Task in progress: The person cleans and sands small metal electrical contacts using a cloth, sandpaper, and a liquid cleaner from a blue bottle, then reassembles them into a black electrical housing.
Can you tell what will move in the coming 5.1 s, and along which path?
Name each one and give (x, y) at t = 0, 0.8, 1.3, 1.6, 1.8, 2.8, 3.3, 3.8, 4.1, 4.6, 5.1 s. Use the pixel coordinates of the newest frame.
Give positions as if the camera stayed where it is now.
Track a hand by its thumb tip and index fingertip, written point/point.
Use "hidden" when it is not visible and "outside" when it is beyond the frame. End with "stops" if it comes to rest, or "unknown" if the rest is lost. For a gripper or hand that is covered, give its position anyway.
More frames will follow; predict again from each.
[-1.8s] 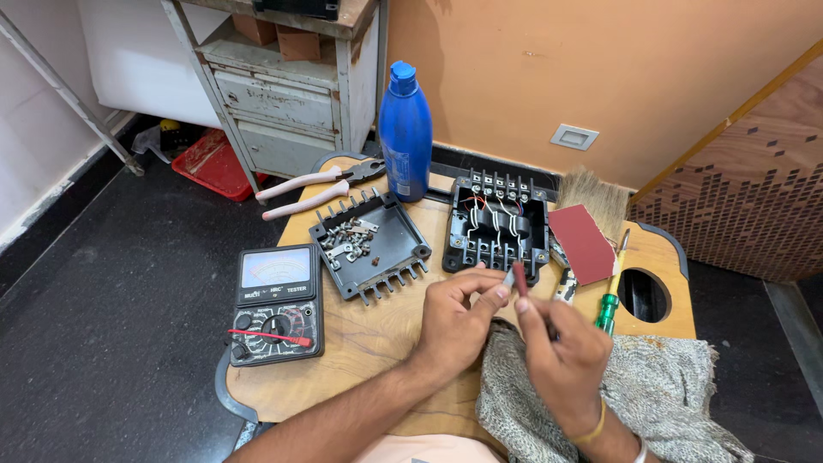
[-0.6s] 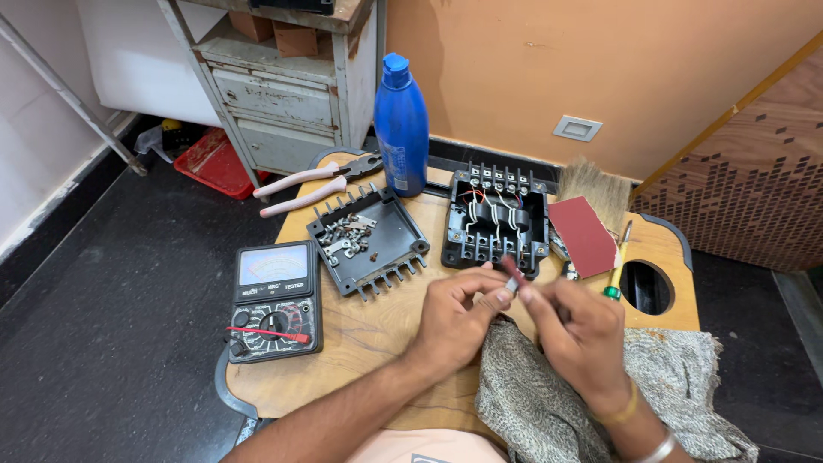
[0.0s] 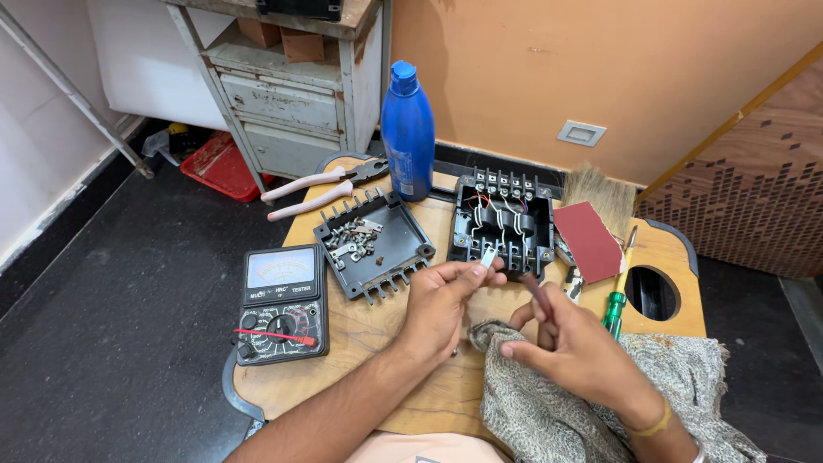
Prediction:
small flat metal contact strip: (487, 258) (505, 281) (517, 298) hidden hidden hidden hidden hidden hidden hidden (519, 296)
rolled red sandpaper: (538, 295) (605, 279) (661, 266) (568, 300) (583, 279) (572, 292) (595, 279) (568, 323) (604, 293) (594, 277) (610, 270)
grey patterned cloth: (604, 401) (625, 397) (613, 387) (614, 398) (611, 397) (608, 395) (615, 398) (623, 399) (618, 395) (606, 391) (610, 389)
left hand: (479, 268)/(493, 268) (518, 326)/(528, 322) (504, 309)/(519, 308) (513, 316)/(522, 308) (514, 319)/(523, 311) (508, 314)/(515, 305) (534, 337)/(508, 321) (531, 334)/(517, 352) (531, 329)/(491, 344) (513, 307)/(515, 298) (504, 304)/(502, 296)
right hand: (513, 350)/(535, 319) (541, 287)/(549, 288) (605, 265)/(626, 284) (529, 311)/(558, 308) (531, 305)/(564, 304) (523, 307)/(543, 294) (544, 323)/(577, 311) (538, 301)/(561, 319) (543, 292)/(569, 300) (539, 303)/(576, 304) (552, 303)/(593, 299)

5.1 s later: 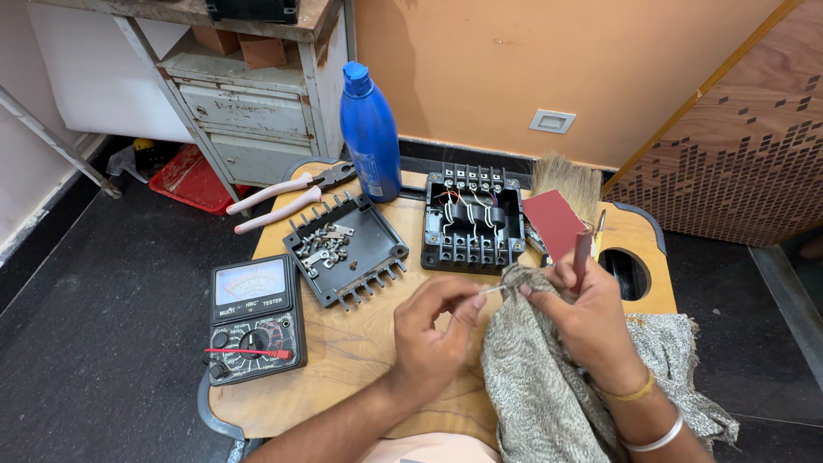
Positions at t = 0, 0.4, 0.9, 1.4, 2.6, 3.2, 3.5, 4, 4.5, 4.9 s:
small flat metal contact strip: (491, 291) (500, 298) (512, 308) (500, 291) hidden hidden hidden hidden hidden hidden
rolled red sandpaper: (581, 257) (601, 254) (581, 264) (540, 267) (512, 265) (538, 282) (552, 292) (544, 288) (536, 285) (539, 309)
left hand: (478, 300)/(476, 292) (492, 317)/(489, 308) (502, 326)/(497, 321) (490, 309)/(485, 298) (498, 302)/(487, 292) (513, 291)/(504, 289) (491, 281)/(481, 282) (513, 293)/(506, 292) (519, 313)/(508, 306) (485, 290)/(478, 296)
right hand: (528, 294)/(566, 288) (550, 287)/(586, 285) (570, 289)/(568, 298) (560, 273)/(548, 303) (526, 280)/(523, 275) (533, 300)/(527, 284) (580, 287)/(561, 285) (541, 300)/(534, 290) (563, 281)/(554, 271) (566, 294)/(548, 301)

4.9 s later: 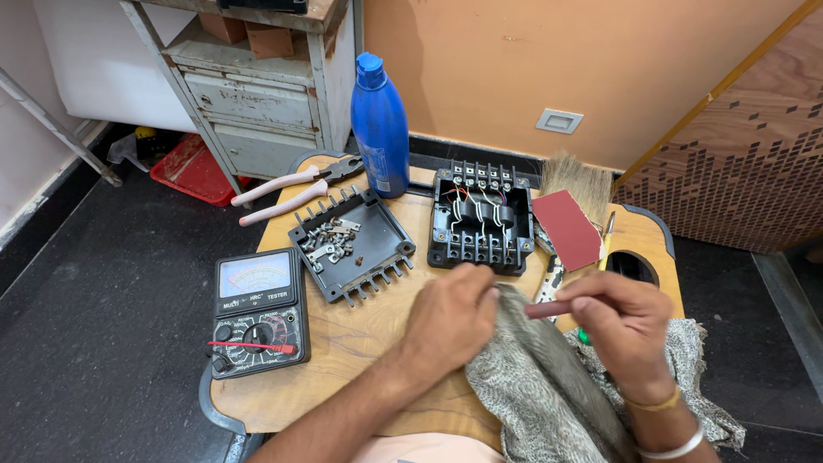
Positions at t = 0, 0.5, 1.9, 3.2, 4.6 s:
small flat metal contact strip: hidden hidden hidden (493, 311) (516, 297)
rolled red sandpaper: (549, 309) hidden (563, 316) (532, 318) (546, 295)
left hand: (494, 289)/(486, 294) (526, 301)/(516, 301) (507, 304)/(530, 294) (430, 240)/(509, 212) (503, 299)/(510, 308)
right hand: (577, 295)/(558, 301) (555, 303)/(549, 293) (627, 281)/(551, 294) (506, 323)/(509, 300) (527, 303)/(525, 284)

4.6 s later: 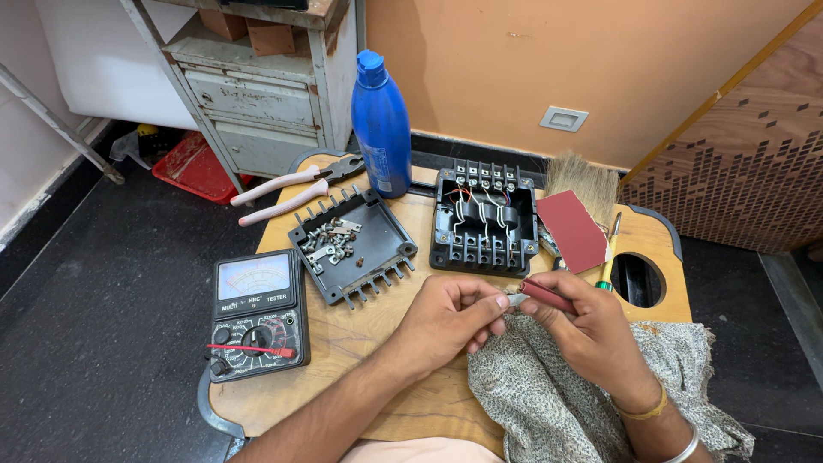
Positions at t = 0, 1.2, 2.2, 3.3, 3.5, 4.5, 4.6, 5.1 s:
small flat metal contact strip: (516, 300) (513, 267) (512, 270) (518, 277) (511, 272) (517, 284) (512, 275) (511, 284)
rolled red sandpaper: (547, 297) (520, 285) (524, 275) (548, 272) (553, 272) (526, 266) (512, 292) (519, 261)
left hand: (502, 301)/(510, 311) (499, 286)/(509, 285) (501, 287)/(507, 295) (508, 295)/(508, 303) (499, 284)/(498, 300) (512, 295)/(511, 303) (501, 289)/(504, 297) (508, 296)/(510, 302)
right hand: (527, 306)/(525, 286) (530, 301)/(522, 299) (523, 287)/(526, 292) (518, 300)/(519, 312) (560, 292)/(556, 305) (536, 281)/(539, 300) (523, 307)/(525, 320) (528, 279)/(534, 295)

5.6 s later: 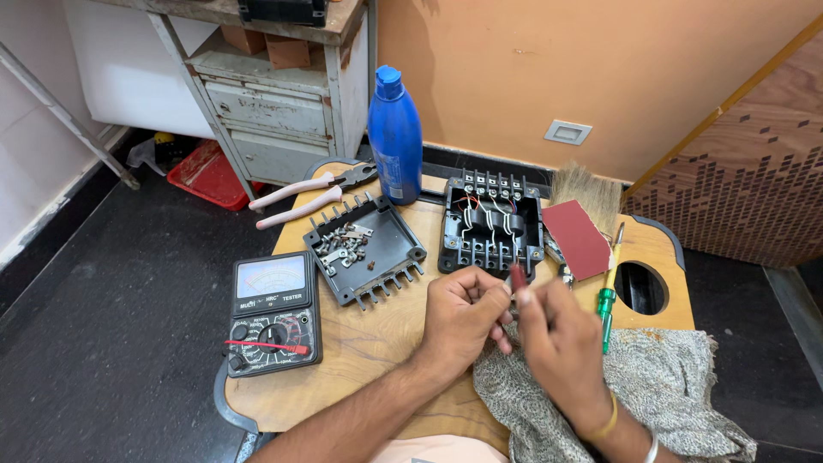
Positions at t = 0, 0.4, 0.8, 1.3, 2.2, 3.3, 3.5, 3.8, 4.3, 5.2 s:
small flat metal contact strip: (508, 286) (517, 289) (507, 289) (517, 288) (517, 287) (524, 288) (518, 275) (517, 278) (516, 272) (515, 287)
rolled red sandpaper: (518, 279) (524, 265) (515, 290) (528, 274) (528, 267) (532, 256) (577, 270) (564, 286) (567, 289) (549, 293)
right hand: (526, 293)/(530, 310) (532, 280)/(535, 299) (522, 304)/(526, 320) (534, 289)/(539, 308) (534, 284)/(538, 299) (540, 268)/(546, 287) (590, 260)/(579, 278) (573, 285)/(552, 287) (575, 295)/(558, 287) (556, 309)/(553, 318)

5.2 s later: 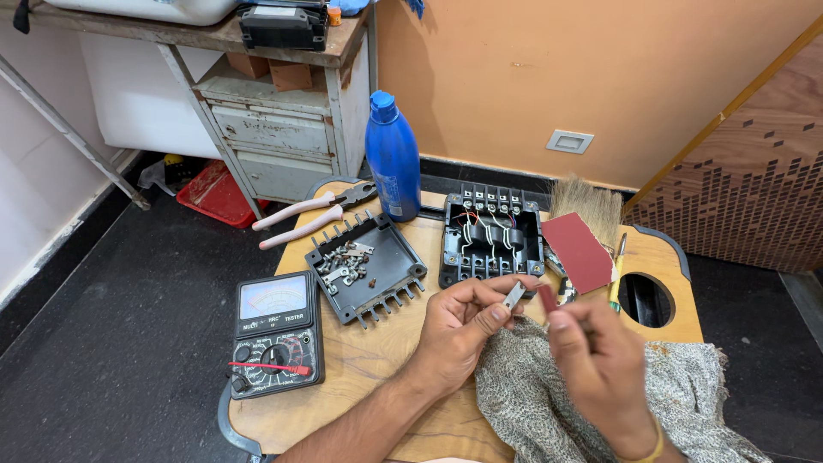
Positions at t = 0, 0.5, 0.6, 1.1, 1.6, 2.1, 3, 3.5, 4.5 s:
small flat metal contact strip: (513, 296) (519, 314) (517, 293) (517, 313) (519, 315) (510, 295) (512, 315) (511, 298) (517, 316)
rolled red sandpaper: (548, 301) (528, 294) (517, 309) (523, 292) (519, 297) (510, 315) (521, 293) (513, 321) (524, 291)
left hand: (505, 307)/(509, 308) (517, 326)/(517, 327) (509, 314)/(508, 314) (510, 321)/(516, 323) (517, 324)/(519, 324) (493, 310)/(498, 310) (504, 320)/(510, 319) (500, 314)/(509, 313) (507, 326)/(518, 322)
right hand: (556, 317)/(553, 326) (533, 311)/(545, 321) (524, 322)/(537, 335) (534, 312)/(541, 330) (536, 315)/(543, 338) (519, 328)/(541, 353) (528, 313)/(547, 341) (515, 339)/(535, 362) (530, 313)/(547, 339)

